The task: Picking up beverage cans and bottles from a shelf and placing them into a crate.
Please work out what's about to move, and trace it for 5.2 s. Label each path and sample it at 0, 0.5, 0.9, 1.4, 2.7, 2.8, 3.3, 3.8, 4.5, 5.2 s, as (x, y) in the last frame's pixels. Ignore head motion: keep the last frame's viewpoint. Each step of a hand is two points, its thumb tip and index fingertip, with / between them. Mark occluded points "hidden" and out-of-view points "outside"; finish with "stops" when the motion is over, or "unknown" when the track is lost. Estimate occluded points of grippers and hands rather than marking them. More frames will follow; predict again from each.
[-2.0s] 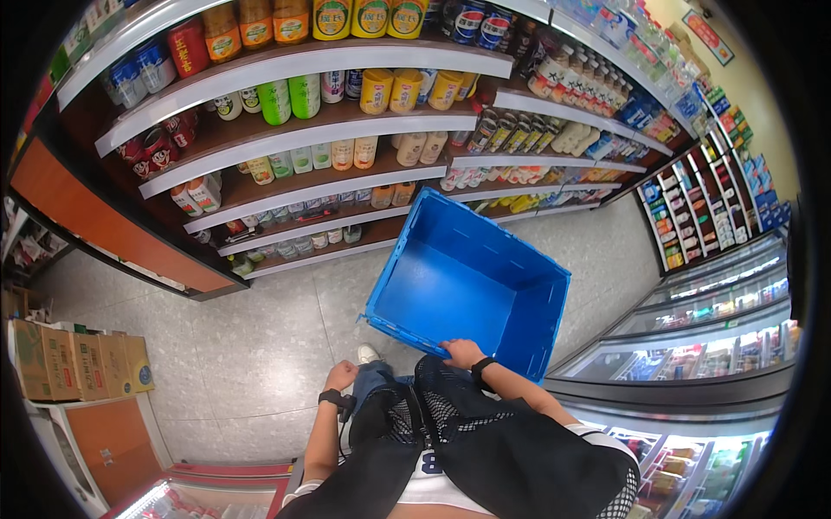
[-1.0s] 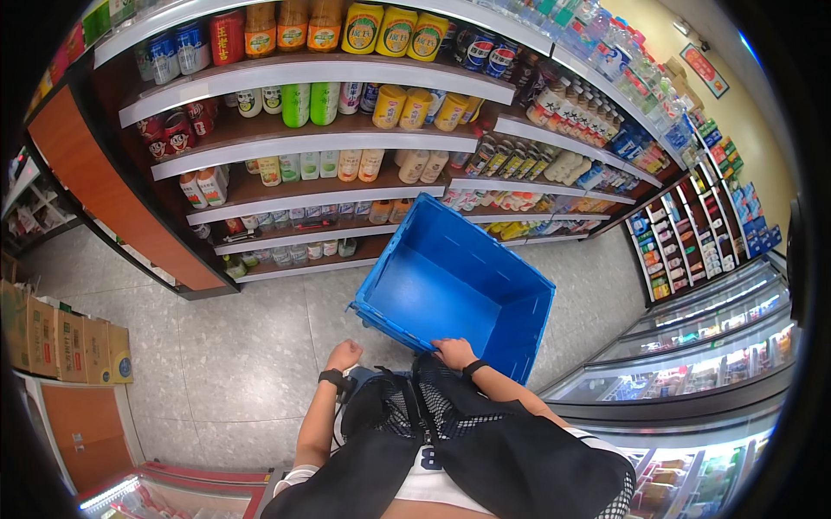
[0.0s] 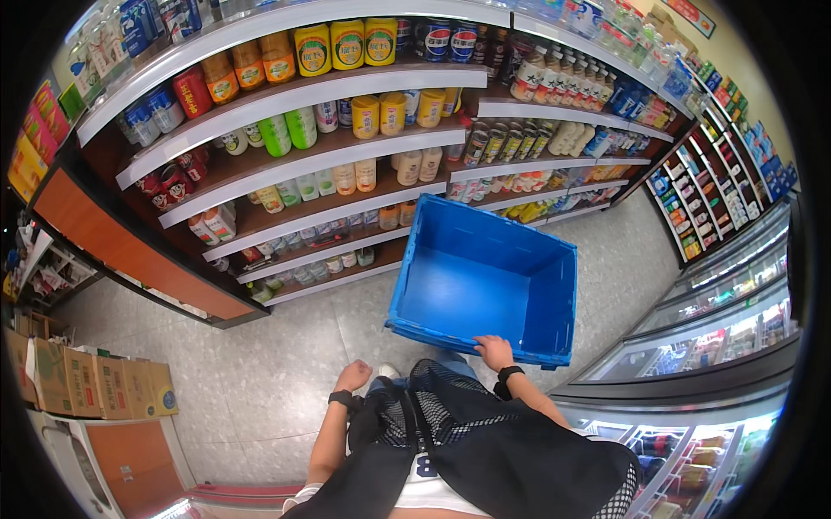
yellow pineapple beer can: (380, 42) (380, 42) (380, 42) (380, 42) (380, 42) (380, 42) (380, 42) (399, 31) (412, 35) (427, 35)
left hand: (372, 367)/(365, 367) (375, 378)/(371, 377) (344, 378)/(341, 376) (230, 260)/(233, 251) (325, 137)/(319, 114) (330, 143)/(325, 120) (348, 151)/(343, 131) (314, 121)/(301, 118) (352, 131)/(342, 125) (347, 133)/(337, 124)
right hand: (474, 348)/(473, 340) (469, 341)/(475, 326) (424, 299)/(424, 285) (382, 303)/(393, 287) (430, 115)/(437, 102) (431, 96)/(440, 83) (441, 72)/(462, 63) (406, 70)/(439, 61) (437, 75)/(479, 68) (438, 70)/(477, 68)

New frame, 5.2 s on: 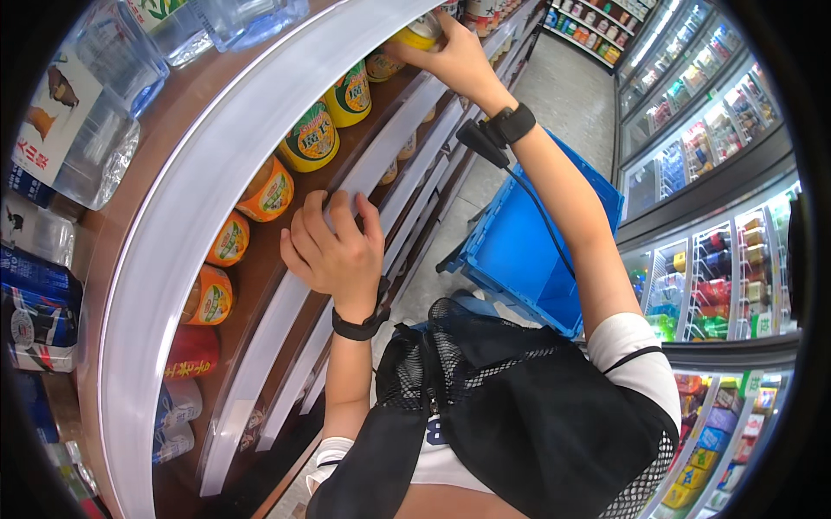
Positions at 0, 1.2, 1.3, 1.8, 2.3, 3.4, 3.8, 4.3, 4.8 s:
yellow pineapple beer can: (418, 31) (522, 263) (520, 270) (532, 261) stops
yellow pineapple beer can: (309, 138) (309, 138) (309, 138) (213, 206) (312, 200) (510, 247) (523, 251) (548, 239) (548, 239)
orange juice bottle: (265, 189) (265, 189) (265, 189) (265, 189) (265, 189) (265, 189) (265, 189) (265, 189) (299, 189)
left hand: (351, 195)/(337, 196) (143, 219)/(104, 220) (148, 205)/(104, 206) (206, 226)/(139, 184) (284, 238)/(278, 226) (415, 297)/(414, 278) (330, 369)/(322, 355) (156, 384)/(137, 379) (195, 213)/(154, 241)
right hand: (390, 57)/(416, 28) (485, 280)/(504, 271) (483, 285)/(502, 276) (505, 264)/(515, 257) (490, 246)/(489, 235) (491, 271)/(511, 258) (496, 277)/(517, 266) (520, 251)/(534, 237) (491, 249)/(491, 232)

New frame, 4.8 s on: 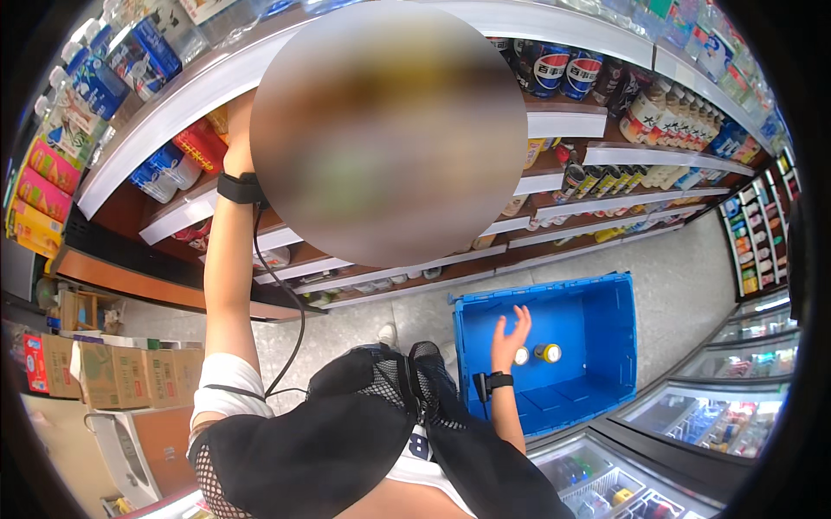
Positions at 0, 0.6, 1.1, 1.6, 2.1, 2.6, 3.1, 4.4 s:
orange juice bottle: (300, 113) (405, 137) (473, 306) (496, 363) (496, 358) (510, 353) (536, 344) (536, 344)
left hand: (320, 77)/(282, 72) (422, 155)/(420, 113) (456, 325)/(492, 306) (440, 320)/(448, 310) (364, 310)/(366, 303) (359, 279)/(360, 272) (405, 255)/(404, 245) (477, 53)/(428, 28)
right hand: (504, 320)/(517, 309) (491, 309)/(504, 288) (458, 329)/(499, 304) (489, 365)/(508, 369) (487, 352)/(502, 360) (525, 319)/(529, 313) (606, 385)/(597, 335) (71, 391)/(102, 484)

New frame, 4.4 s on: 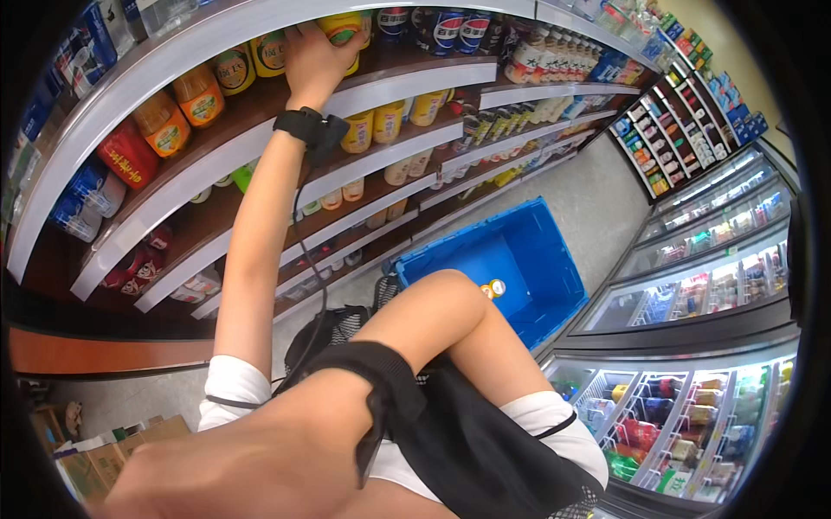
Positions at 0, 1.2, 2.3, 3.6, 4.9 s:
yellow pineapple beer can: (341, 36) (429, 254) (441, 314) (461, 281) (461, 281)
orange juice bottle: (199, 95) (199, 95) (199, 95) (405, 198) (448, 352)
left hand: (367, 37)/(315, 21) (422, 283)/(436, 237) (251, 258)/(256, 244) (402, 231)/(428, 217) (406, 348)/(410, 341)

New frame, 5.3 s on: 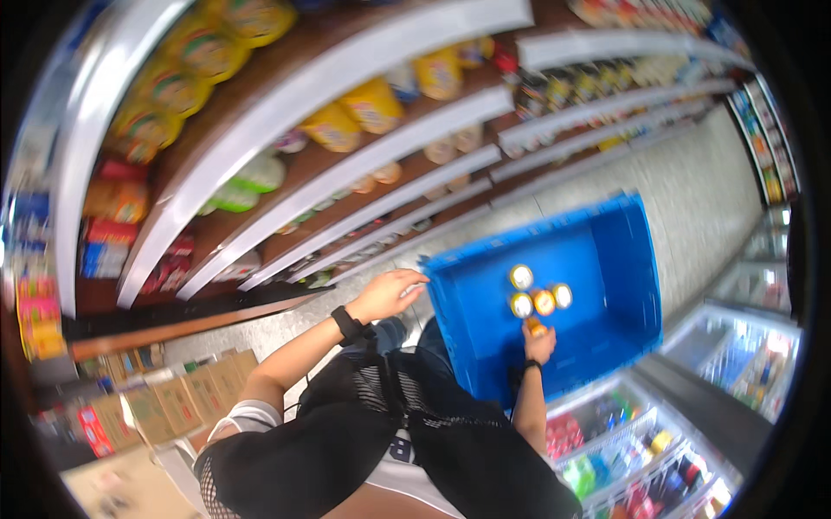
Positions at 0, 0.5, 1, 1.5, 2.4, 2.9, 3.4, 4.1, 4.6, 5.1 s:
red herbal tea can: (112, 232) (112, 232) (129, 217) (160, 270) (482, 318) (544, 332) (538, 332) (553, 331) stops
blue and silver can: (131, 204) (131, 204) (131, 204) (131, 204) (131, 204) (131, 204) (131, 204) (131, 204) (155, 157) (139, 210)
left hand: (421, 291)/(425, 281) (213, 185)/(187, 178) (218, 127)/(175, 123) (279, 221)/(260, 246) (460, 329)/(486, 325) (416, 313)/(423, 305) (396, 319)/(401, 312) (195, 199)/(171, 199) (191, 117)/(148, 124) (191, 143)/(134, 192)
right hand: (525, 326)/(551, 327) (561, 253)/(572, 242) (443, 270)/(439, 261) (394, 309)/(390, 286) (471, 324)/(505, 315) (530, 331)/(555, 333) (526, 332)/(554, 331) (495, 276)/(498, 262) (426, 291)/(427, 279) (381, 207)/(389, 200)

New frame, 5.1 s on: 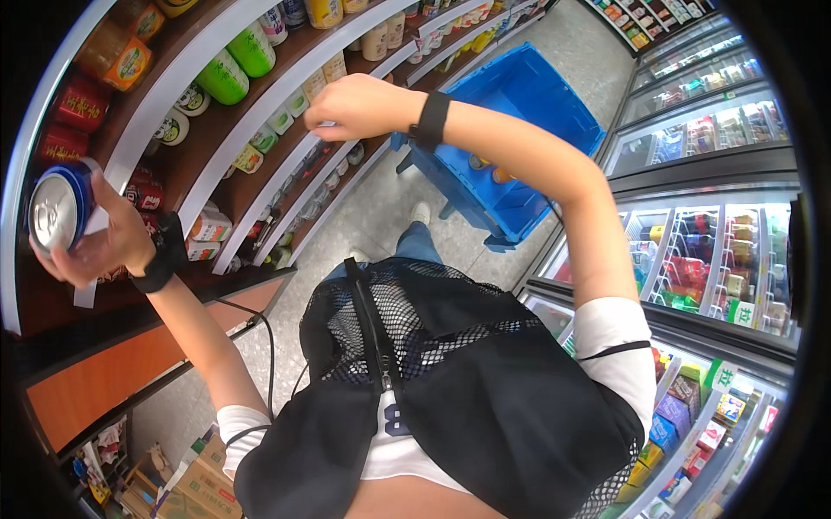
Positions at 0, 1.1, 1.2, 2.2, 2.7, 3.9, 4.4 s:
blue and silver can: (68, 208) (470, 177) (468, 177) (479, 151) (495, 135) stops
blue and silver can: (46, 269) (46, 269) (46, 269) (46, 269) (46, 269) (380, 201) (417, 212)
left hand: (99, 160)/(54, 241) (446, 215)/(454, 190) (446, 216)/(453, 193) (393, 223)/(390, 217) (134, 239)/(117, 246) (391, 220)/(389, 161) (412, 238)/(419, 195)
right hand: (317, 133)/(320, 126) (448, 219)/(456, 184) (452, 216)/(461, 183) (465, 161)/(481, 153) (463, 152)/(464, 138) (416, 224)/(425, 162) (422, 238)/(427, 191)

